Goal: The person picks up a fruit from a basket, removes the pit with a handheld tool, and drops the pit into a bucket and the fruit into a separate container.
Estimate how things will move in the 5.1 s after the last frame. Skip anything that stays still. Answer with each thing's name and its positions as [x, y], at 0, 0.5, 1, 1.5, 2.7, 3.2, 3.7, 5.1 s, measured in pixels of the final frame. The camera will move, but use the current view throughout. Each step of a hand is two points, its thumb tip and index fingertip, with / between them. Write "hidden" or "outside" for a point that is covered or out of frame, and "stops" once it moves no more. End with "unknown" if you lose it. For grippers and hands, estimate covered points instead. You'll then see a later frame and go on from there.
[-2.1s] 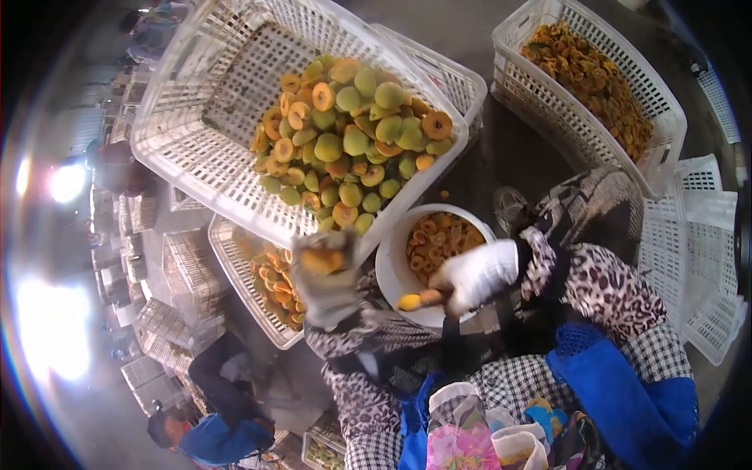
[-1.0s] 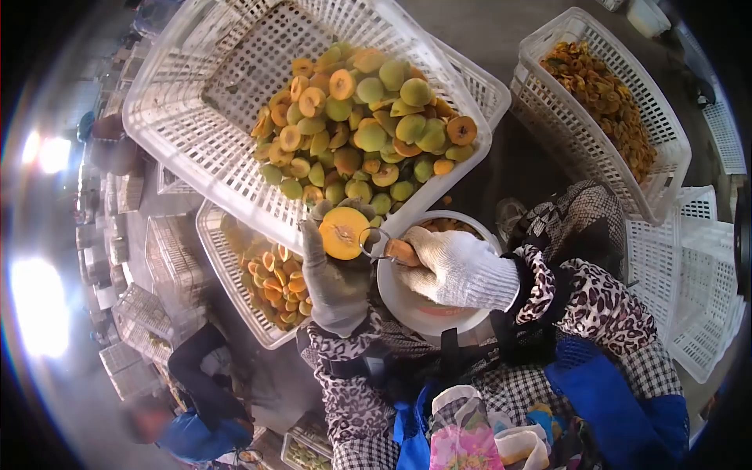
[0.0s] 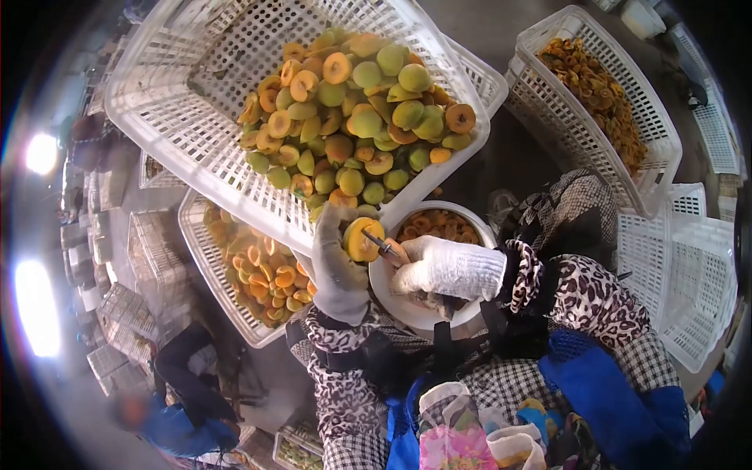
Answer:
pitting tool with wooden handle: [389, 249] [402, 250] [412, 253] [475, 249] [392, 240] [394, 250] [399, 255] [420, 242]
yellow peach half: [363, 240] [383, 233] [393, 234] hidden hidden hidden hidden hidden
orange peach half: hidden hidden hidden hidden [364, 240] [371, 237] [387, 238] hidden
left hand: [351, 216]/[364, 215] [354, 198]/[384, 209] [380, 193]/[392, 209] [247, 221]/[238, 215] [375, 238]/[357, 217] [376, 227]/[376, 210] [373, 216]/[387, 217] [330, 192]/[362, 187]
right hand: [398, 286]/[401, 287] [414, 276]/[407, 266] [425, 284]/[427, 293] [498, 273]/[490, 251] [408, 257]/[418, 237] [410, 280]/[407, 277] [416, 288]/[419, 281] [438, 265]/[442, 248]

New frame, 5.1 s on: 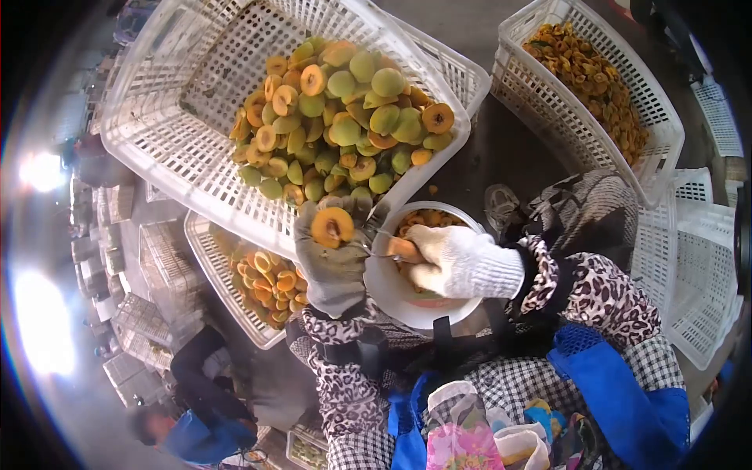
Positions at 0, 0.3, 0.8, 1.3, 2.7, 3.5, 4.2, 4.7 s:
pitting tool with wooden handle: [396, 247] [368, 247] [368, 263] [368, 292] [394, 282] [388, 288] [382, 294] hidden
orange peach half: [333, 227] [342, 241] [342, 255] [356, 271] hidden hidden hidden hidden
left hand: [306, 205]/[336, 198] [311, 218]/[338, 210] [315, 224]/[347, 232] [341, 238]/[357, 250] [232, 231]/[219, 226] [224, 223]/[219, 216] [246, 281]/[237, 269] [334, 150]/[324, 132]
right hand: [413, 269]/[419, 252] [385, 268]/[395, 249] [384, 284]/[390, 270] [377, 324]/[376, 318] [398, 300]/[406, 282] [391, 291]/[392, 271] [395, 301]/[402, 287] [477, 273]/[482, 259]

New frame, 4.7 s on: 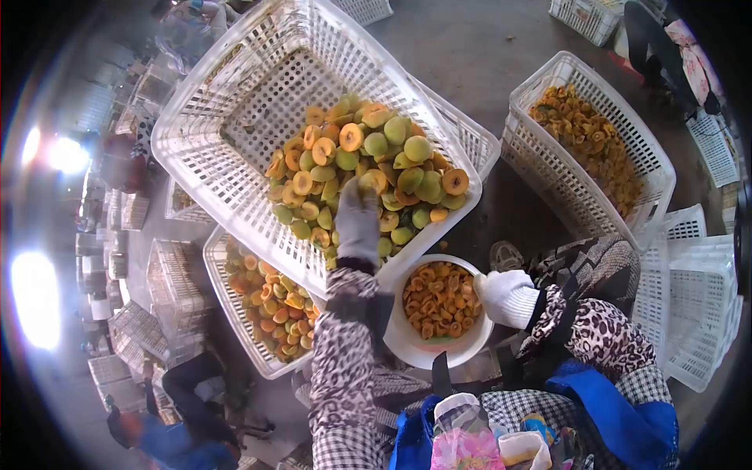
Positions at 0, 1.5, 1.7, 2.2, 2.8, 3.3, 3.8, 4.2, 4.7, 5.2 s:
pitting tool with wooden handle: hidden [392, 298] [395, 300] [404, 297] [405, 310] [404, 330] [468, 304] [422, 280] [396, 292] [390, 305]
greenish peach half: hidden [369, 294] [373, 294] [384, 295] [388, 296] [379, 312] hidden hidden hidden hidden
orange peach half: [355, 253] [355, 253] [355, 253] [355, 253] [355, 253] [355, 253] [355, 253] [365, 264] [373, 288] [372, 296]
left hand: [371, 194]/[363, 177] [368, 279]/[362, 265] [373, 276]/[376, 272] [398, 294]/[383, 269] [376, 272]/[388, 275] [361, 284]/[374, 295] [343, 257]/[323, 248] [366, 246]/[367, 248] [380, 274]/[376, 260] [369, 277]/[369, 269]
right hand: [485, 302]/[488, 291] [406, 314]/[411, 298] [410, 315]/[416, 312] [422, 301]/[426, 296] [414, 339]/[419, 341] [423, 352]/[420, 351] [476, 321]/[475, 305] [430, 298]/[443, 286] [410, 308]/[421, 299] [402, 320]/[410, 317]

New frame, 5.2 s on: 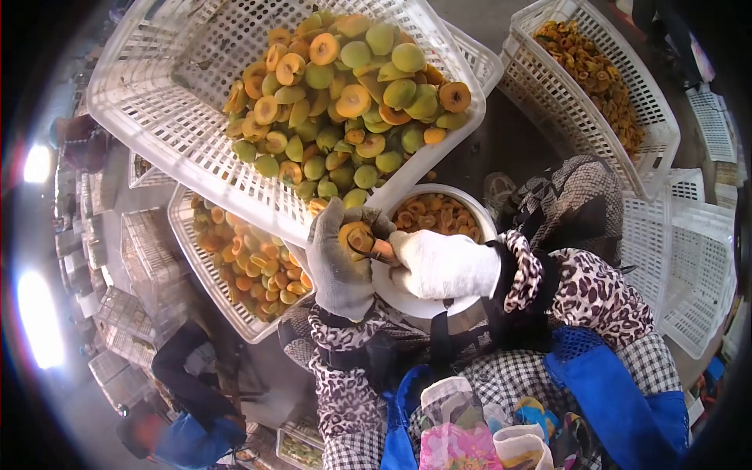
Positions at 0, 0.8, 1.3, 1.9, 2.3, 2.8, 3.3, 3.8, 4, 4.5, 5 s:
pitting tool with wooden handle: [380, 249] [401, 250] [464, 247] [465, 241] [460, 241] [452, 242] [439, 243] [439, 220] [427, 240] [414, 236] [428, 244]
orange peach half: [356, 239] [381, 232] hidden hidden hidden hidden hidden hidden hidden hidden hidden
orange peach half: hidden hidden hidden hidden hidden [430, 206] [385, 226] [378, 216] [386, 229] [391, 233] [403, 232]
left hand: [350, 214]/[350, 205] [368, 196]/[389, 207] [250, 248]/[240, 242] [314, 92]/[296, 75] [391, 133]/[341, 109] [464, 158]/[436, 134] [404, 215]/[372, 185] [387, 214]/[347, 183] [414, 226]/[361, 187] [406, 223]/[382, 197] [359, 232]/[388, 184]
right hand: [396, 268]/[406, 264] [415, 281]/[414, 285] [477, 258]/[476, 247] [480, 257]/[477, 248] [516, 291]/[515, 278] [481, 258]/[473, 238] [457, 273]/[469, 245] [451, 259]/[459, 233] [443, 270]/[454, 240] [450, 243]/[455, 224] [449, 286]/[454, 280]

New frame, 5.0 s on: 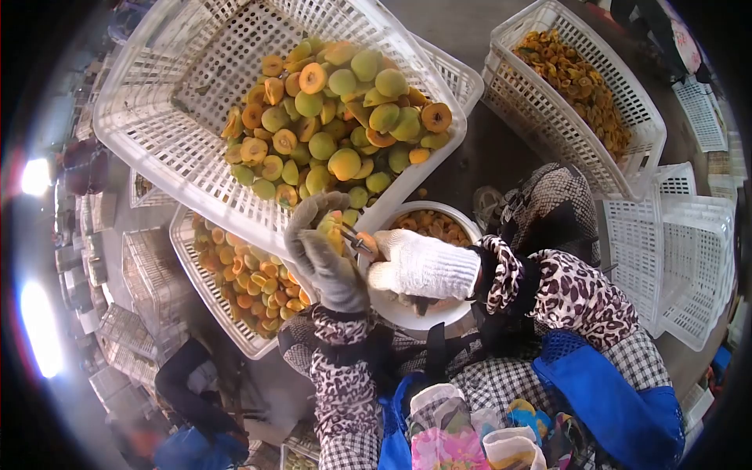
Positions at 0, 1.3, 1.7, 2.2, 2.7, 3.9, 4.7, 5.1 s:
pitting tool with wooden handle: [363, 242] [379, 260] [375, 270] [436, 285] [412, 231] [384, 254] [387, 260] [392, 271]
orange peach half: [334, 231] [368, 246] [356, 253] hidden hidden hidden hidden hidden
yellow peach half: hidden hidden hidden hidden [328, 205] [358, 244] [371, 238] [370, 249]
left hand: [303, 230]/[328, 202] [366, 208]/[374, 224] [338, 214]/[350, 230] [239, 245]/[227, 245] [325, 199]/[323, 183] [346, 225]/[364, 214] [347, 210]/[375, 216] [344, 221]/[373, 224]
right hand: [376, 271]/[386, 269] [391, 294]/[396, 296] [387, 301]/[389, 302] [466, 303]/[455, 283] [428, 254]/[439, 239] [403, 277]/[402, 267] [395, 292]/[400, 293] [413, 301]/[404, 299]

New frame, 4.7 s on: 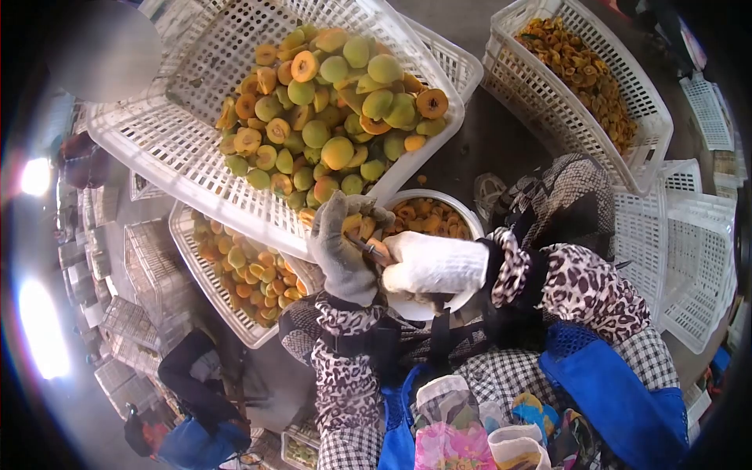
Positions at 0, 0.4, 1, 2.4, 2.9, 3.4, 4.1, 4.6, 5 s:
pitting tool with wooden handle: [376, 250] [382, 262] [463, 241] [376, 246] [392, 255] [386, 272] [422, 247] [404, 202] [373, 223]
yellow peach half: [337, 153] [337, 153] hidden [353, 239] [371, 237] [346, 237] hidden hidden hidden
green-skinned peach half: hidden hidden hidden hidden hidden hidden hidden [306, 192] [335, 212]
left hand: [333, 199]/[364, 205] [329, 211]/[360, 214] [332, 161]/[339, 131] [327, 214]/[354, 211] [340, 209]/[368, 207] [315, 213]/[331, 220] [316, 194]/[323, 173] [317, 203]/[303, 175] [298, 215]/[334, 178]
right hand: [384, 284]/[389, 285] [403, 294]/[394, 291] [481, 253]/[481, 236] [386, 259]/[395, 249] [401, 286]/[394, 291] [403, 308]/[405, 310] [445, 265]/[448, 244] [410, 229]/[424, 221] [389, 245]/[399, 224]

